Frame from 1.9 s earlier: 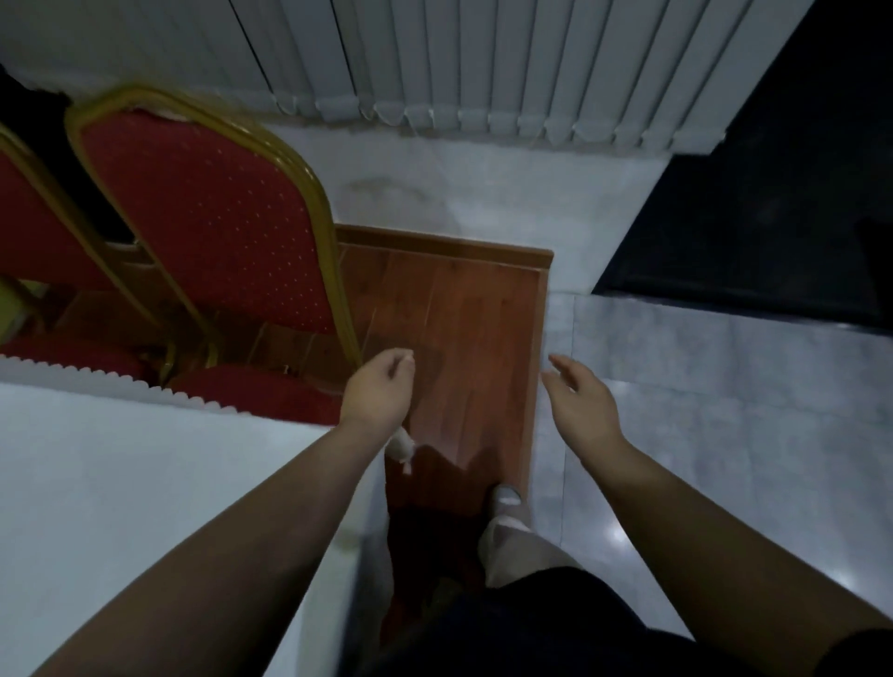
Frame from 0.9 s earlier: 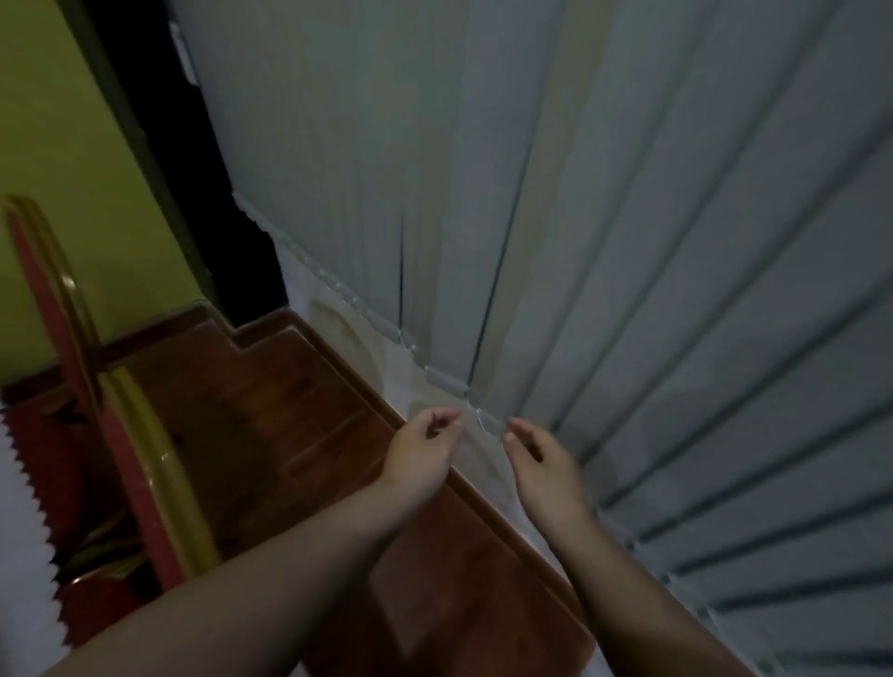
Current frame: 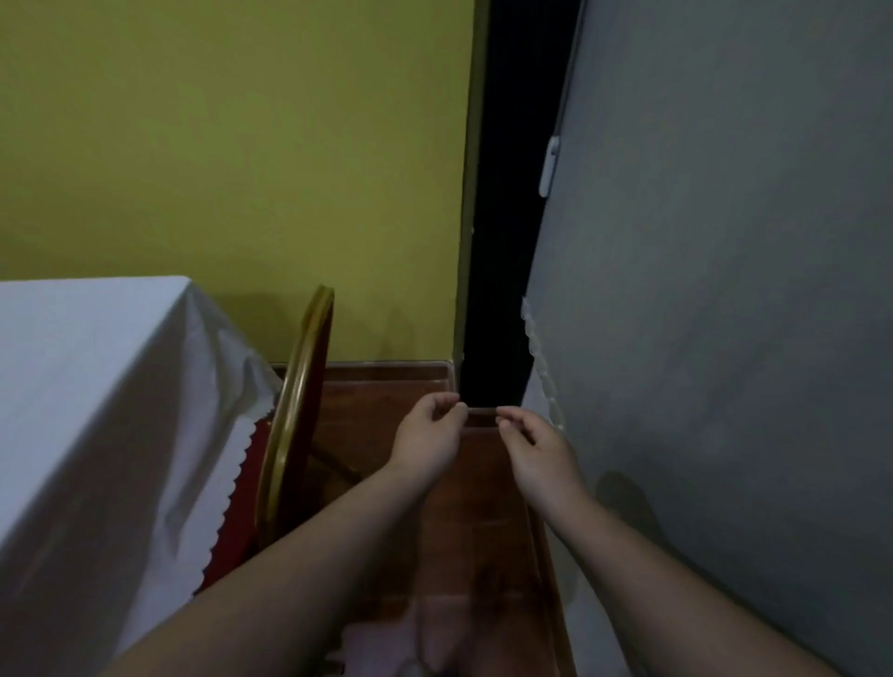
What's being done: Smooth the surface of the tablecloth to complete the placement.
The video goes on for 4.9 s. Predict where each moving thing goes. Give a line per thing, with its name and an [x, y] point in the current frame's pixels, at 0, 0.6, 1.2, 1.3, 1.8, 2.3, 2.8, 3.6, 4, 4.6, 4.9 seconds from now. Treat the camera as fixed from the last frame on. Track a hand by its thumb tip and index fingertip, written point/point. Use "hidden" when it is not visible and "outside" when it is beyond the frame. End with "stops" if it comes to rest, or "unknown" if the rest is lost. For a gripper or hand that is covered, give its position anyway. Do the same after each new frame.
white scalloped tablecloth: [91, 433] [91, 433] [91, 433] [91, 433] [91, 433] outside outside outside outside outside outside
left hand: [463, 401]/[462, 397] [394, 242]/[396, 250] [279, 226]/[279, 234] [265, 234]/[264, 242] [212, 247]/[207, 253] [169, 271]/[166, 276] [165, 276]/[164, 281] [165, 269]/[172, 277] [161, 275]/[170, 272] [215, 293]/[203, 286] [210, 277]/[202, 296]
right hand: [503, 418]/[492, 406] [415, 244]/[409, 243] [306, 215]/[301, 219] [295, 220]/[290, 223] [253, 251]/[248, 253] [213, 297]/[212, 306] [212, 309]/[203, 315] [205, 274]/[203, 270] [200, 303]/[189, 305] [252, 292]/[266, 290] [252, 295]/[260, 287]

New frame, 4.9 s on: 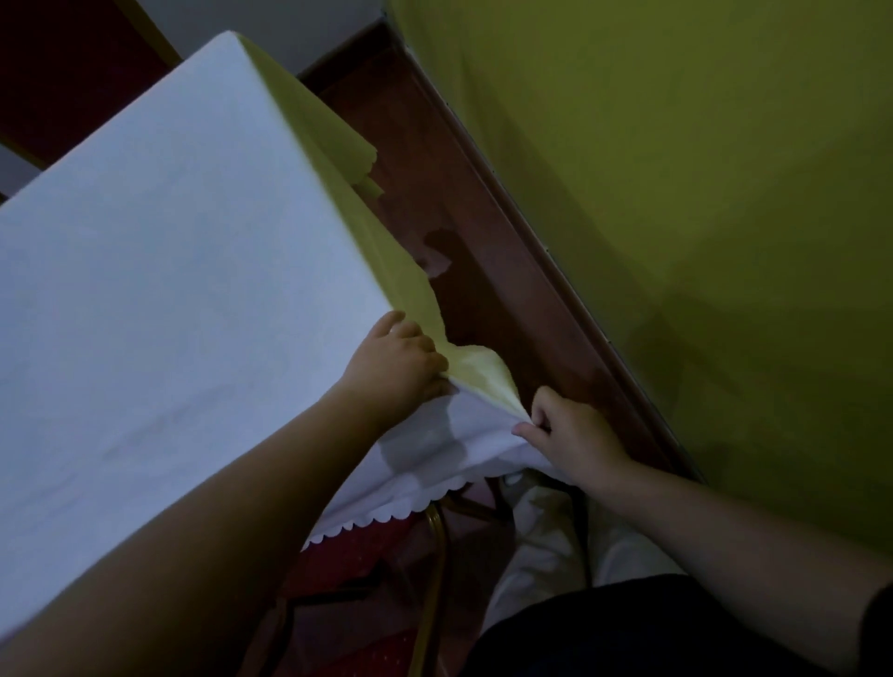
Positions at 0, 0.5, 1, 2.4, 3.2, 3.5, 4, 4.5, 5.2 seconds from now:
white scalloped tablecloth: [188, 314] [186, 308] [197, 293] [185, 296] [194, 310] [189, 330] [173, 370] stops
left hand: [455, 380]/[431, 381] [438, 380]/[441, 373] [434, 352]/[433, 354] [445, 360]/[427, 364] [440, 351]/[433, 357] [427, 340]/[445, 325] [380, 278]/[384, 266] [319, 158]/[316, 150] [223, 62]/[199, 63]
right hand: [513, 427]/[541, 424] [503, 407]/[533, 403] [526, 410]/[542, 399] [518, 389]/[510, 390] [577, 366]/[590, 342] [578, 329]/[579, 315] [600, 203]/[588, 191] [433, 82]/[423, 81] outside

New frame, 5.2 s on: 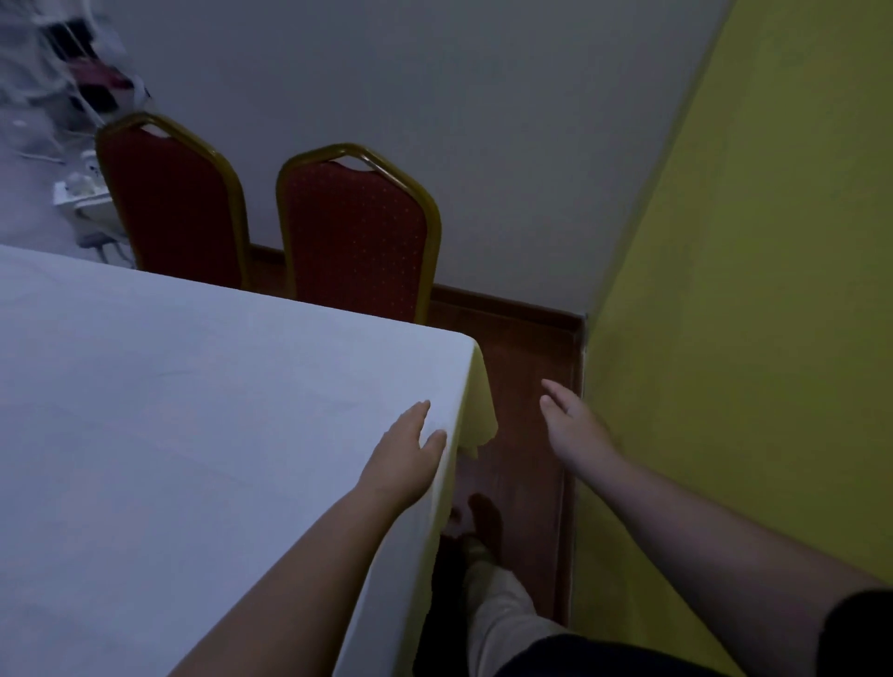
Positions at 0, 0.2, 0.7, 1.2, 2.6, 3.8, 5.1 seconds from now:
white scalloped tablecloth: [188, 454] [188, 454] [173, 447] [164, 434] [203, 423] [176, 448] [176, 448]
left hand: [441, 424]/[427, 392] [450, 376]/[434, 350] [475, 351]/[460, 323] [476, 345]/[472, 344] [482, 346]/[476, 353] [458, 331]/[456, 341] [491, 147]/[479, 147]
right hand: [542, 395]/[540, 379] [524, 355]/[521, 341] [488, 369]/[470, 352] [496, 367]/[499, 370] [541, 410]/[539, 418] [566, 359]/[567, 356] [517, 133]/[514, 134]

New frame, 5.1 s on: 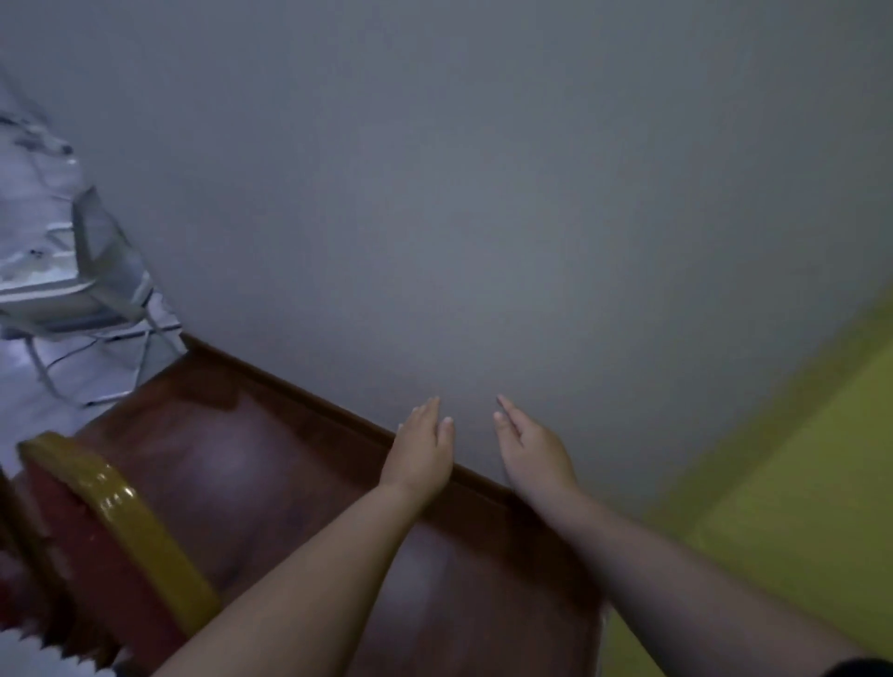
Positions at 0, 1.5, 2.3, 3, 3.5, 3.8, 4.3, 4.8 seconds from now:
white scalloped tablecloth: [28, 659] [28, 659] [28, 659] outside outside outside outside outside
left hand: [447, 418]/[434, 397] outside outside outside outside outside outside outside
right hand: [496, 412]/[497, 395] [20, 223]/[14, 226] outside outside outside outside outside outside

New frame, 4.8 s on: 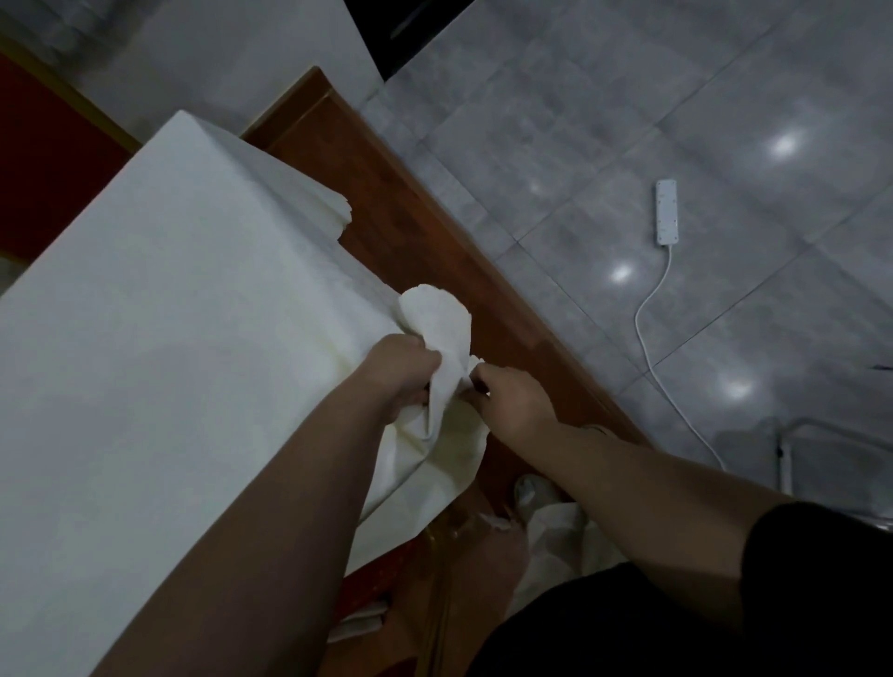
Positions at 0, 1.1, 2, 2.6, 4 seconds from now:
white scalloped tablecloth: [167, 377] [173, 396] [190, 386] stops
left hand: [433, 356]/[441, 359] [445, 449]/[449, 439] [454, 427]/[444, 431] [455, 428]/[442, 430] [461, 426]/[459, 428]
right hand: [469, 383]/[476, 389] [476, 455]/[478, 409] [518, 434]/[521, 418] [474, 453]/[464, 394] [564, 436]/[564, 436]

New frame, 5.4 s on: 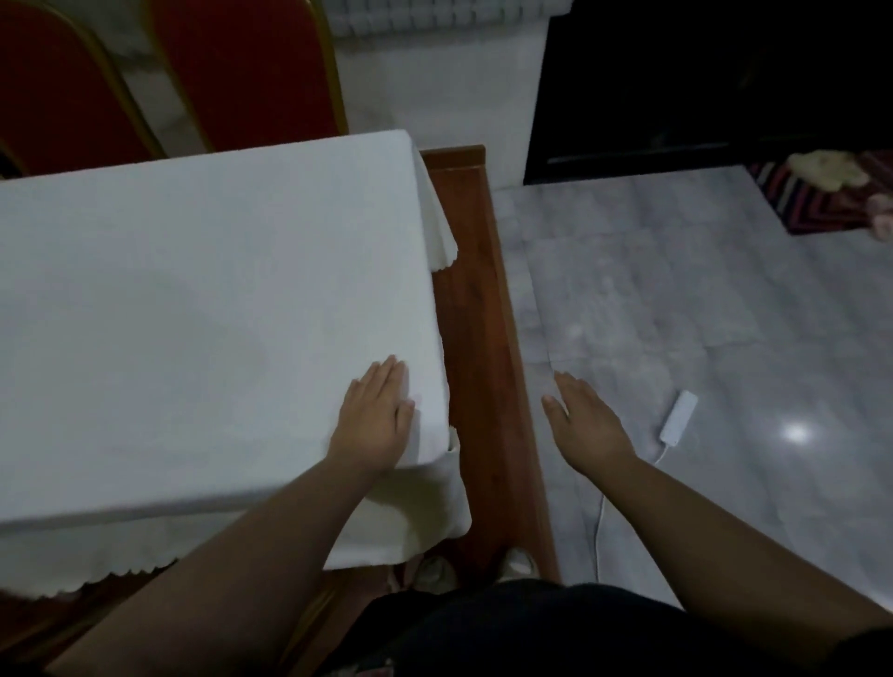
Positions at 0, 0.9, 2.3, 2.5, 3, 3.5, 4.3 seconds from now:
left hand: [408, 392]/[399, 356] [337, 363]/[297, 326] [327, 273]/[289, 248] [330, 264]/[293, 241] [288, 260]/[251, 240] [264, 288]/[233, 272] [219, 435]/[194, 401]
right hand: [547, 397]/[558, 372] [357, 346]/[361, 304] [366, 238]/[371, 205] [369, 223]/[370, 192] [318, 221]/[314, 194] [294, 241]/[300, 211] [264, 371]/[281, 329]

